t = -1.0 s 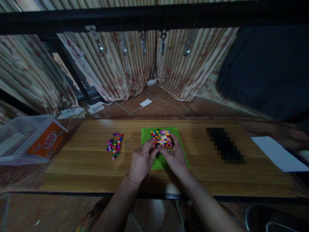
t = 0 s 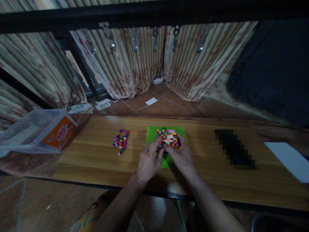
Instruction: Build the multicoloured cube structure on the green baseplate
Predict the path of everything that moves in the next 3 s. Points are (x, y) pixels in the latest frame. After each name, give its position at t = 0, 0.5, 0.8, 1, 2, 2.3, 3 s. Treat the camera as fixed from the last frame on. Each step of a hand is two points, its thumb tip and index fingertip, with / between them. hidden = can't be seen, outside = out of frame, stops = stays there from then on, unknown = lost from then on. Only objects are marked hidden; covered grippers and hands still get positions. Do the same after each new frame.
small green brick: hidden hidden hidden hidden hidden (136, 146) (159, 145)
left hand: (162, 150)/(163, 139) (161, 150)/(162, 137) (160, 150)/(161, 136) (160, 151)/(161, 136) (121, 151)/(126, 149) (136, 148)/(138, 147) (159, 147)/(160, 144)

